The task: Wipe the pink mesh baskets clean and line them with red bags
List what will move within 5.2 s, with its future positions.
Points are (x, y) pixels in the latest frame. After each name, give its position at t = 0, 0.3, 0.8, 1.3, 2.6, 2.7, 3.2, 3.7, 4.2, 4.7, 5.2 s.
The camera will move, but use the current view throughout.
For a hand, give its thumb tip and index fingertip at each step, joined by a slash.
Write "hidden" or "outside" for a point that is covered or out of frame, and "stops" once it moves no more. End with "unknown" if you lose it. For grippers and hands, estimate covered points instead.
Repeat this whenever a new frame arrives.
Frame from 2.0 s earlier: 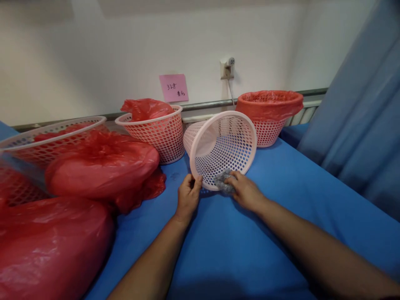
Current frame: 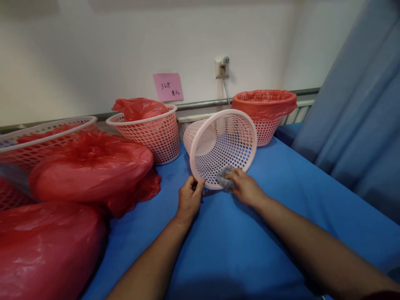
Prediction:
gray cleaning cloth: (226, 178) (224, 175) (217, 185) (215, 184) (228, 174) (224, 179) (230, 172) (229, 173) (224, 176) (221, 179) (218, 184)
left hand: (205, 179)/(201, 187) (194, 176)/(190, 186) (208, 183)/(207, 185) (194, 175)/(195, 186) (187, 174)/(188, 188) (197, 178)/(198, 186) (202, 180)/(199, 187) (191, 175)/(193, 187) (207, 183)/(205, 186) (194, 176)/(194, 187) (209, 184)/(206, 186)
right hand: (234, 188)/(224, 179) (234, 185)/(224, 175) (227, 195)/(216, 180) (224, 196)/(214, 181) (238, 184)/(228, 174) (237, 187)/(225, 178) (238, 183)/(228, 173) (238, 183)/(229, 171) (236, 185)/(226, 173) (233, 187)/(223, 175) (229, 191)/(218, 179)

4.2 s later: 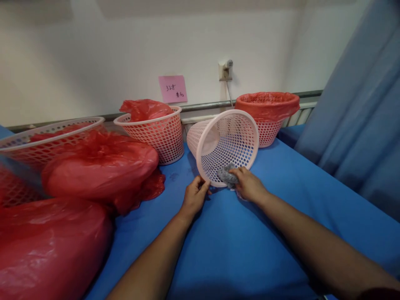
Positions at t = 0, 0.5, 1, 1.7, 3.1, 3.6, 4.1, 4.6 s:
gray cleaning cloth: (227, 176) (225, 179) (221, 184) (231, 172) (222, 184) (221, 185) (219, 186) (224, 181)
left hand: (211, 182)/(209, 185) (199, 175)/(198, 186) (212, 183)/(209, 185) (196, 174)/(197, 185) (215, 186)/(212, 187) (215, 187)/(214, 188) (211, 182)/(210, 185) (213, 185)/(210, 185)
right hand: (239, 184)/(229, 173) (236, 187)/(227, 175) (232, 190)/(221, 178) (240, 183)/(231, 172) (230, 191)/(221, 178) (229, 192)/(220, 178) (226, 196)/(217, 181) (234, 190)/(224, 177)

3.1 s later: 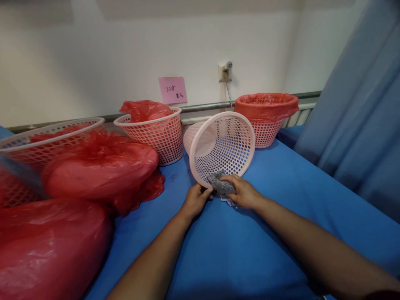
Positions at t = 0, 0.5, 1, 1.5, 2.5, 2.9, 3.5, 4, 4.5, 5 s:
gray cleaning cloth: (222, 184) (221, 185) (219, 187) (223, 182) (234, 171) (230, 173) (225, 179) (220, 186) (219, 185) (230, 177)
left hand: (215, 187)/(212, 188) (215, 187)/(213, 188) (211, 183)/(210, 186) (212, 185)/(210, 185) (202, 178)/(200, 183) (205, 179)/(202, 183) (208, 181)/(206, 184) (211, 182)/(209, 183) (202, 177)/(201, 185) (195, 174)/(195, 183)
right hand: (230, 192)/(221, 178) (229, 192)/(220, 179) (226, 197)/(217, 182) (233, 190)/(224, 177) (241, 179)/(235, 167) (240, 180)/(231, 169) (236, 185)/(226, 173) (229, 194)/(218, 180) (230, 194)/(220, 180) (242, 184)/(232, 172)

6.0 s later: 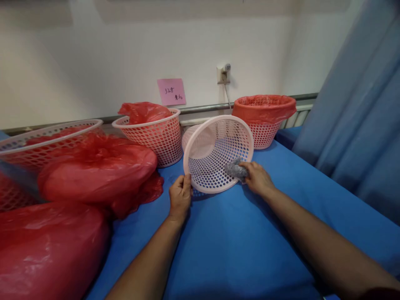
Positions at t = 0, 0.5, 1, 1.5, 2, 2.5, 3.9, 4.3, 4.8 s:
gray cleaning cloth: (236, 171) (225, 180) (221, 188) (221, 188) (228, 180) (235, 173) (222, 184) (239, 168) (240, 169)
left hand: (191, 174)/(192, 189) (211, 184)/(207, 188) (210, 183)/(209, 189) (210, 184)/(208, 188) (200, 178)/(200, 185) (202, 179)/(201, 186) (215, 187)/(212, 189) (200, 178)/(198, 184) (189, 173)/(190, 184)
right hand: (246, 180)/(236, 168) (237, 188)/(226, 175) (230, 196)/(219, 182) (229, 198)/(219, 183) (238, 190)/(228, 176) (245, 181)/(237, 169) (233, 194)/(223, 181) (249, 177)/(242, 166) (248, 175)/(243, 163)

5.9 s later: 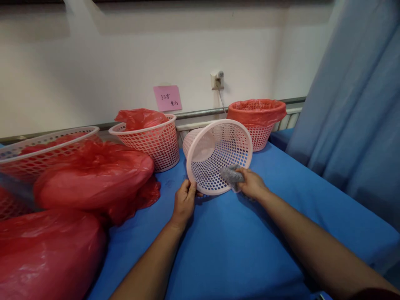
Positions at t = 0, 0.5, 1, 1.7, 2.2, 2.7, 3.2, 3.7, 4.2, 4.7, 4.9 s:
empty pink mesh basket: (218, 157) (222, 159) (225, 156) (223, 156) (222, 159) (222, 158) (221, 158) (221, 160) (199, 143) (199, 152) (199, 156)
gray cleaning cloth: (231, 178) (249, 158) (195, 184) (187, 166) (245, 171) (180, 186) (196, 198) (246, 186) (230, 223) (229, 244) (229, 244)
left hand: (196, 181)/(197, 189) (194, 181)/(195, 193) (200, 184)/(201, 193) (198, 185)/(199, 194) (198, 183)/(199, 194) (199, 184)/(200, 196) (199, 185)/(199, 195) (202, 188)/(203, 191) (182, 169)/(186, 174) unknown
right hand: (240, 184)/(234, 173) (254, 166)/(254, 154) (207, 185)/(205, 171) (209, 171)/(196, 159) (253, 177)/(251, 167) (201, 185)/(195, 171) (218, 203)/(204, 190) (258, 193)/(251, 188) (236, 225)/(229, 210) (239, 228)/(232, 214) (239, 228)/(232, 217)

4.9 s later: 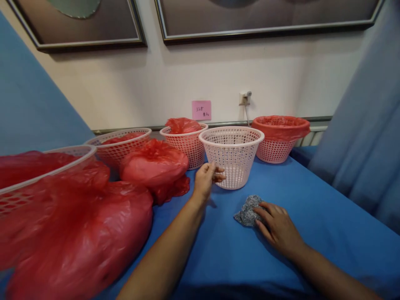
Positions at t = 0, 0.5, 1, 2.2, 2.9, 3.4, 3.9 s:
empty red plastic bag: (173, 190) (176, 189) (187, 188) (217, 198) (223, 193) (219, 193) (220, 203)
left hand: (215, 162)/(216, 170) (176, 183)/(178, 188) (168, 185)/(168, 187) (198, 188)/(192, 189) (183, 179)/(187, 182) unknown
right hand: (259, 221)/(252, 211) (195, 203)/(191, 196) (200, 196)/(196, 192) (243, 189)/(244, 181) (262, 181)/(259, 180) (254, 180)/(251, 181) unknown

